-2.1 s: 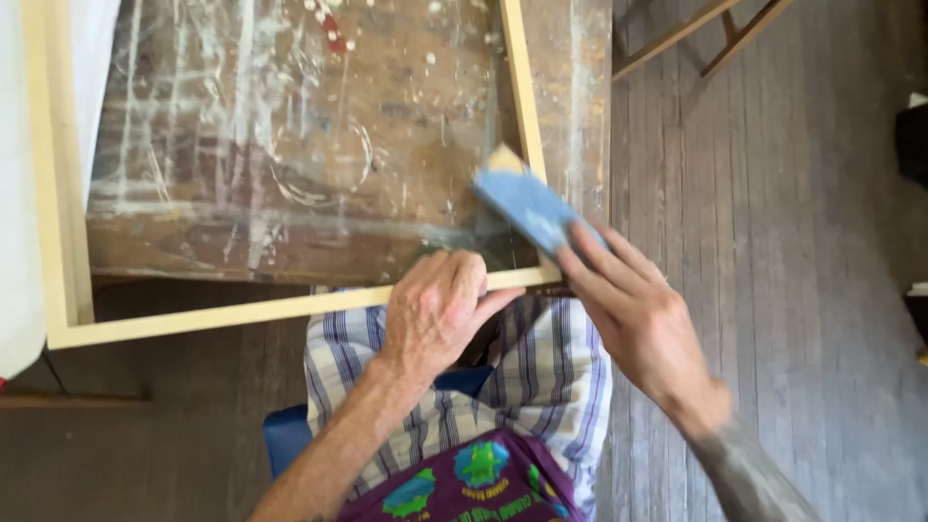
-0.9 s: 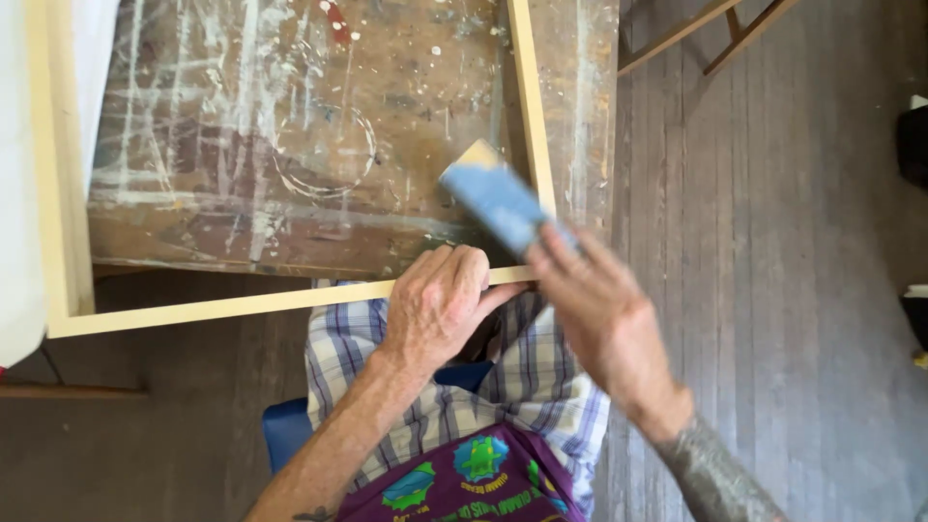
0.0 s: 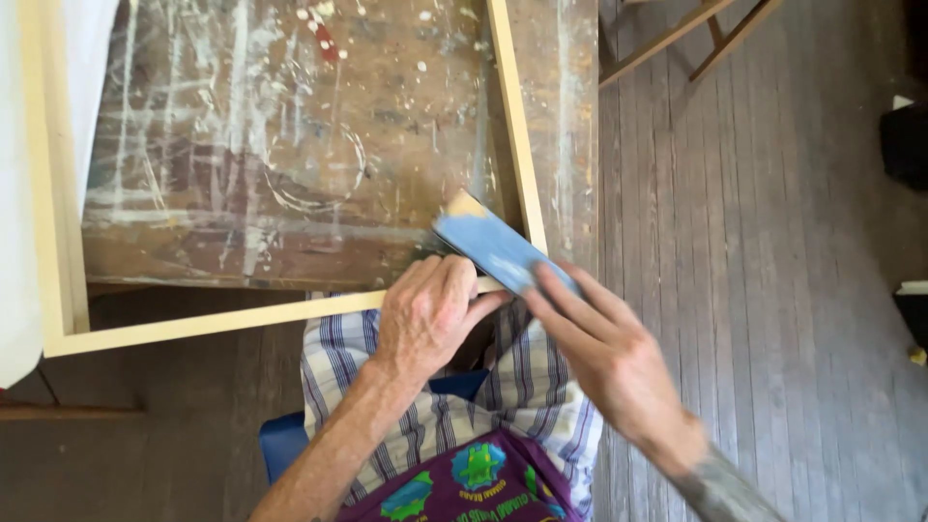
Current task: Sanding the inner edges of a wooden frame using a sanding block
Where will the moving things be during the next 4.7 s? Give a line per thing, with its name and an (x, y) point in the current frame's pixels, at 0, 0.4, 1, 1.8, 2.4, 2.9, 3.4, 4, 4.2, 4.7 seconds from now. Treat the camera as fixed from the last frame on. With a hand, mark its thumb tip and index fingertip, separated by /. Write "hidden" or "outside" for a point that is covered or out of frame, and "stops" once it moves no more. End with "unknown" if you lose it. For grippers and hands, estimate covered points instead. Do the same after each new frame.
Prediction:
blue sanding block: (508, 255) (532, 202) (505, 205) (523, 208) (764, 285) (692, 340) (669, 316) (509, 231) (512, 203) (520, 201)
light wooden frame: (290, 160) (292, 158) (292, 155) (289, 153) (301, 147) (347, 138) (340, 151) (290, 162) stops
left hand: (513, 292)/(461, 293) (515, 284)/(460, 291) (514, 291)/(460, 289) (513, 289)/(460, 293) (508, 294)/(493, 276) (523, 299)/(535, 271) (508, 292)/(498, 273) (502, 286)/(490, 271) stops
right hand: (555, 337)/(533, 290) (566, 276)/(550, 243) (550, 280)/(530, 242) (573, 277)/(545, 247) (751, 347)/(776, 316) (691, 379)/(703, 356) (664, 373)/(687, 341) (553, 304)/(541, 270) (554, 276)/(541, 254) (561, 277)/(546, 252)

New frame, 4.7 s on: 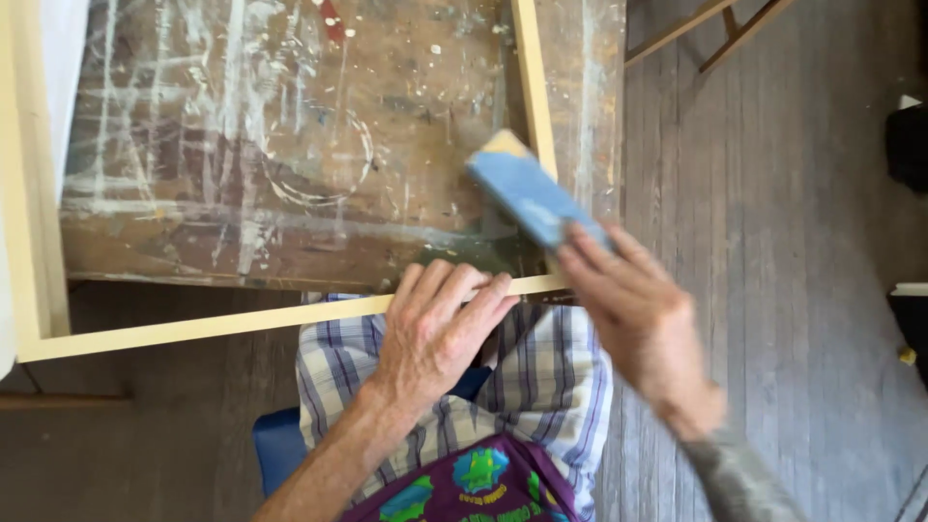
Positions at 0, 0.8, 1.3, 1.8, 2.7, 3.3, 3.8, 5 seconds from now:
blue sanding block: (536, 203) (519, 215) (523, 210) (528, 206) (512, 232) (539, 248) (530, 255) (537, 208)
left hand: (514, 289)/(502, 279) (510, 296)/(500, 277) (514, 293)/(501, 279) (514, 291)/(501, 275) (515, 291)/(495, 290) stops
right hand: (576, 285)/(563, 259) (573, 293)/(556, 263) (581, 283)/(560, 260) (584, 281)/(563, 256) (574, 314)/(552, 277) (606, 315)/(576, 291) (585, 334)/(562, 302) (594, 280)/(565, 251)

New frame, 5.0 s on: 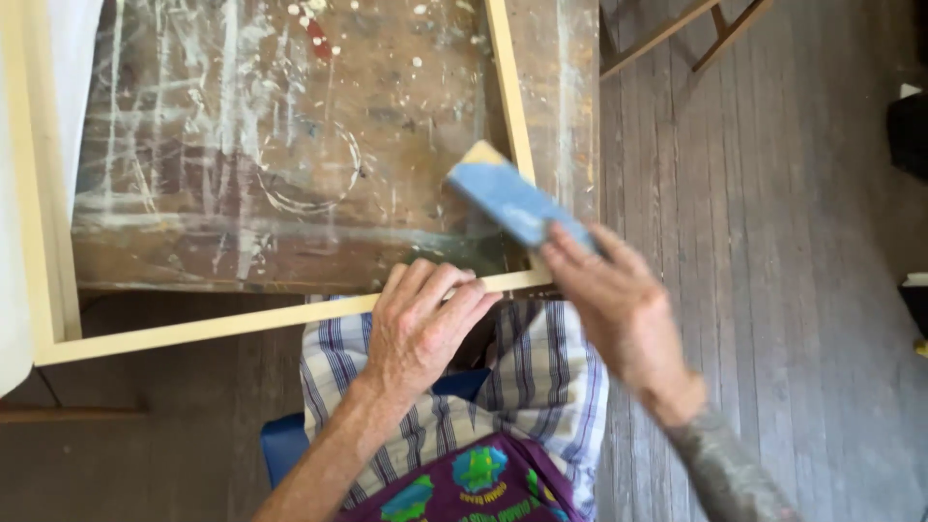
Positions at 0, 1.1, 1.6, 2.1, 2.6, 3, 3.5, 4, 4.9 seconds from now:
blue sanding block: (519, 207) (525, 208) (542, 238) (519, 260) (498, 256) (551, 227) (544, 255) (523, 286) (681, 349)
light wooden frame: (278, 160) (281, 158) (279, 154) (280, 157) (281, 160) (286, 155) (285, 154) (287, 151) (338, 144)
left hand: (500, 290)/(477, 288) (501, 288)/(483, 288) (499, 289)/(478, 291) (499, 292)/(488, 282) (498, 290)/(488, 278) (498, 288)/(476, 287) (501, 294)/(465, 301) (481, 306)/(446, 302) (528, 313)/(534, 295)
right hand: (577, 275)/(547, 248) (557, 281)/(544, 246) (586, 306)/(573, 269) (577, 321)/(572, 275) (551, 332)/(530, 288) (591, 295)/(577, 259) (587, 314)/(578, 290) (585, 355)/(555, 323) (682, 389)/(694, 367)

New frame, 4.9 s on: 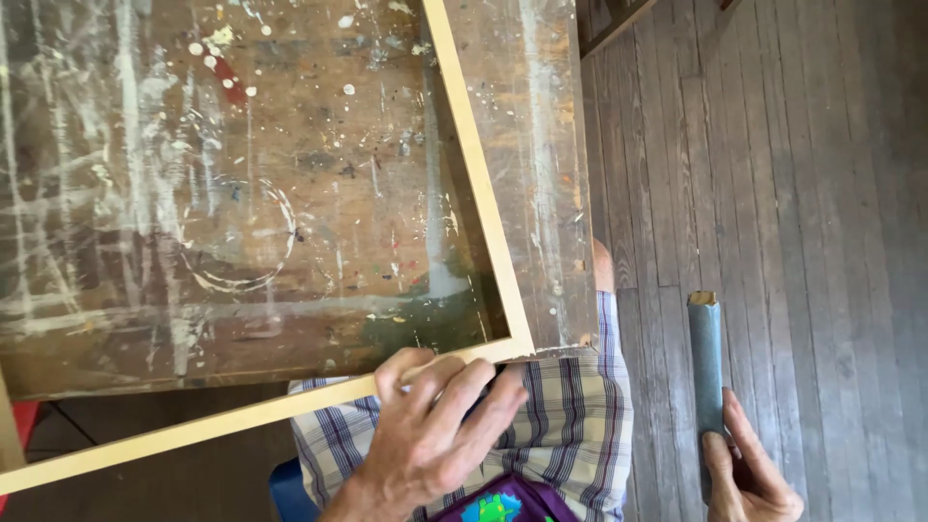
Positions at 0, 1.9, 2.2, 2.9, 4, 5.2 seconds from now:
blue sanding block: (708, 384) hidden outside (763, 397) (501, 289) (505, 318)
light wooden frame: (249, 218) (419, 82) (220, 87) (197, 164) (223, 207) (218, 208)
left hand: (505, 385)/(510, 364) (487, 496)/(555, 431) (235, 341)/(262, 305) (322, 349)/(343, 308) (478, 334)/(419, 337) (479, 340)/(414, 339)

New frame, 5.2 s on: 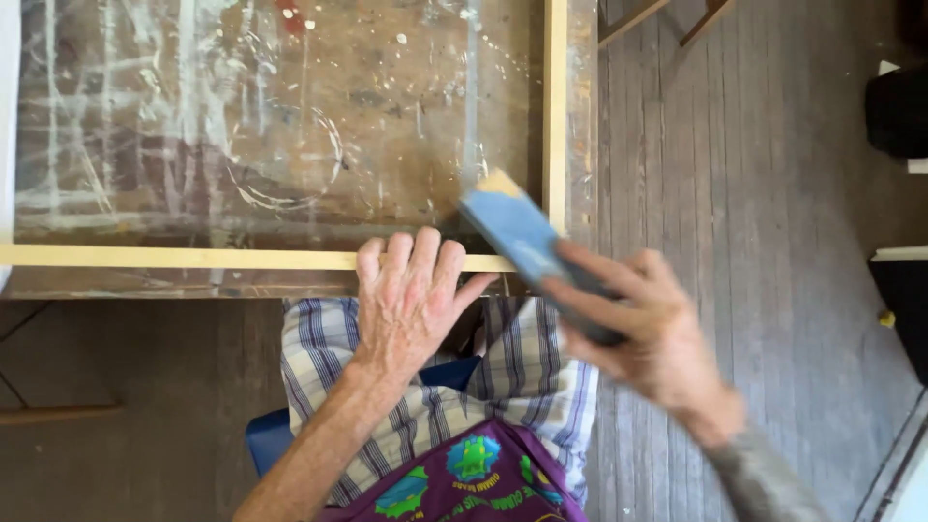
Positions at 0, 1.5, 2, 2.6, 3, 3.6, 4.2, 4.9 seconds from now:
blue sanding block: (531, 244) (566, 187) (548, 231) (570, 217) (519, 222) (515, 244) (529, 257) (558, 187)
light wooden frame: (278, 123) (268, 116) (253, 112) (260, 118) (269, 119) (261, 108) (263, 104) (252, 111)
right hand: (556, 306)/(549, 266) (551, 276)/(554, 229) (561, 296)/(558, 252) (568, 286)/(568, 242) (543, 304)/(539, 260) (549, 317)/(544, 270) (561, 318)/(554, 274) (555, 281)/(555, 235)

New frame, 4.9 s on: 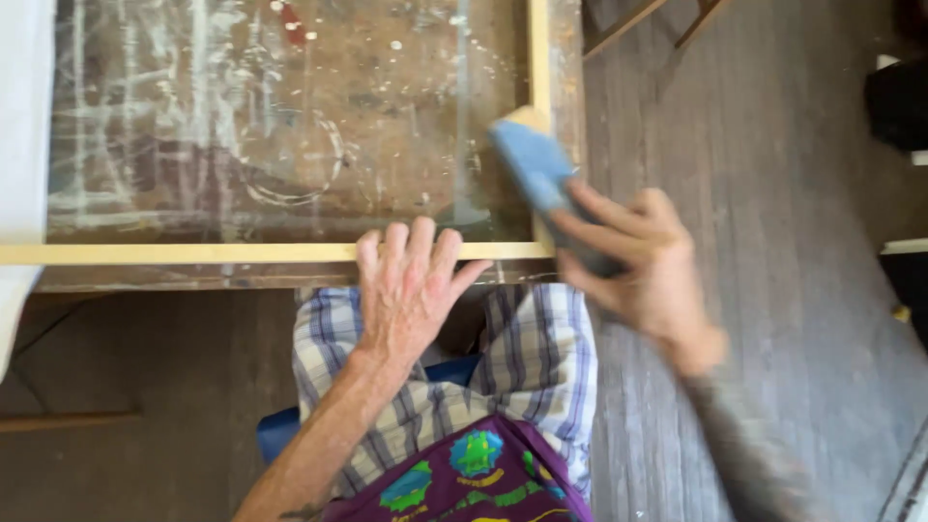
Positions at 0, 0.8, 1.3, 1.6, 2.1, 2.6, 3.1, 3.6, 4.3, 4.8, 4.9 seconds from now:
blue sanding block: (551, 183) (562, 225) (522, 246) (528, 250) (512, 224) (744, 334) (702, 362) (680, 320) (532, 201) (507, 227) (541, 212)
light wooden frame: (270, 119) (261, 117) (277, 114) (271, 114) (271, 116) (302, 103) (368, 110) (366, 105) (283, 115) (279, 114) (272, 117)
left hand: (493, 266)/(441, 258) (492, 264)/(442, 255) (490, 268)/(440, 258) (490, 267)/(439, 259) (491, 267)/(440, 259) (485, 277)/(456, 240) (527, 278)/(526, 265) (519, 281)/(494, 251) (503, 263)/(452, 259) stops
right hand: (551, 272)/(550, 227) (565, 286)/(561, 239) (551, 316)/(544, 262) (559, 308)/(552, 262) (537, 304)/(528, 258) (727, 387)/(738, 337) (699, 367)/(676, 352) (717, 352)/(671, 307) (531, 258)/(523, 208) (539, 292)/(516, 230) (554, 275)/(539, 217)

